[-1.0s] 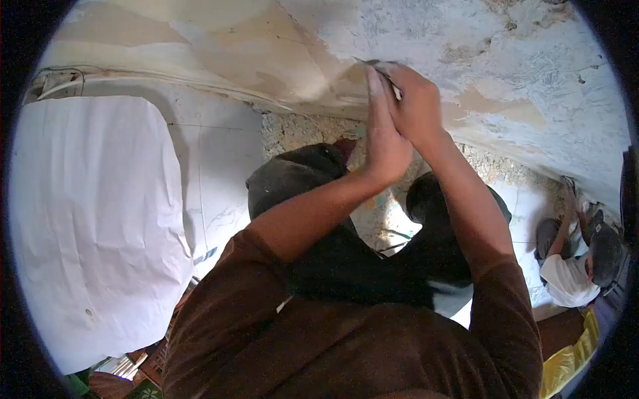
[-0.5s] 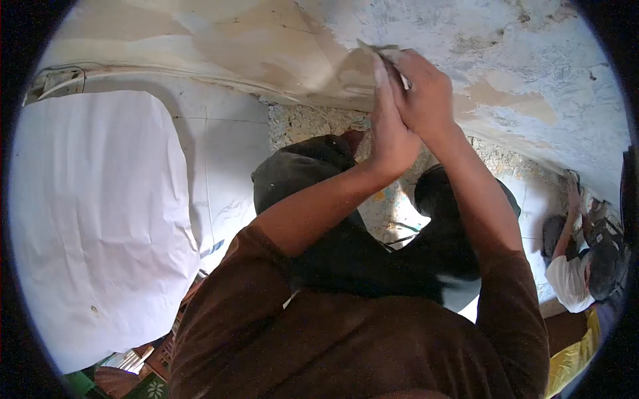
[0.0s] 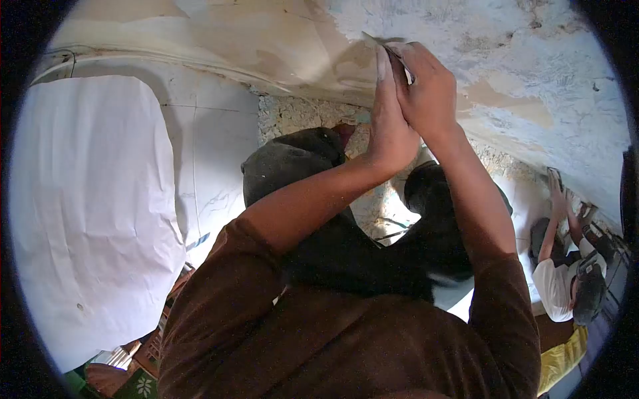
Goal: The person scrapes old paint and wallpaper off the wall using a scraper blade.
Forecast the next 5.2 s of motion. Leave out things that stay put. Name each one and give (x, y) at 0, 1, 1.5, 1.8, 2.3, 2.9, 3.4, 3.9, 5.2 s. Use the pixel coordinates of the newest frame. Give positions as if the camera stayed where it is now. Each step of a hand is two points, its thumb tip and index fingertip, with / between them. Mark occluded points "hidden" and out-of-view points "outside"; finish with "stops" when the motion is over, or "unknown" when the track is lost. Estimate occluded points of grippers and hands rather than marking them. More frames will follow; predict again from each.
metal scraper blade: (389, 52) (392, 54) (395, 67) (396, 73) (395, 73) (395, 72) (383, 66) (397, 72) (386, 72)
left hand: (427, 100)/(375, 51) (429, 104)/(379, 54) (411, 103)/(387, 67) (409, 103)/(386, 72) (408, 102)/(389, 72) (408, 101)/(389, 69) (403, 92)/(377, 64) (405, 100)/(391, 72) (407, 99)/(369, 67)
right hand: (386, 63)/(383, 45) (392, 66)/(395, 54) (401, 79)/(399, 71) (401, 83)/(399, 75) (400, 83)/(399, 78) (400, 81)/(397, 72) (392, 73)/(389, 62) (405, 84)/(402, 73) (392, 89)/(387, 78)

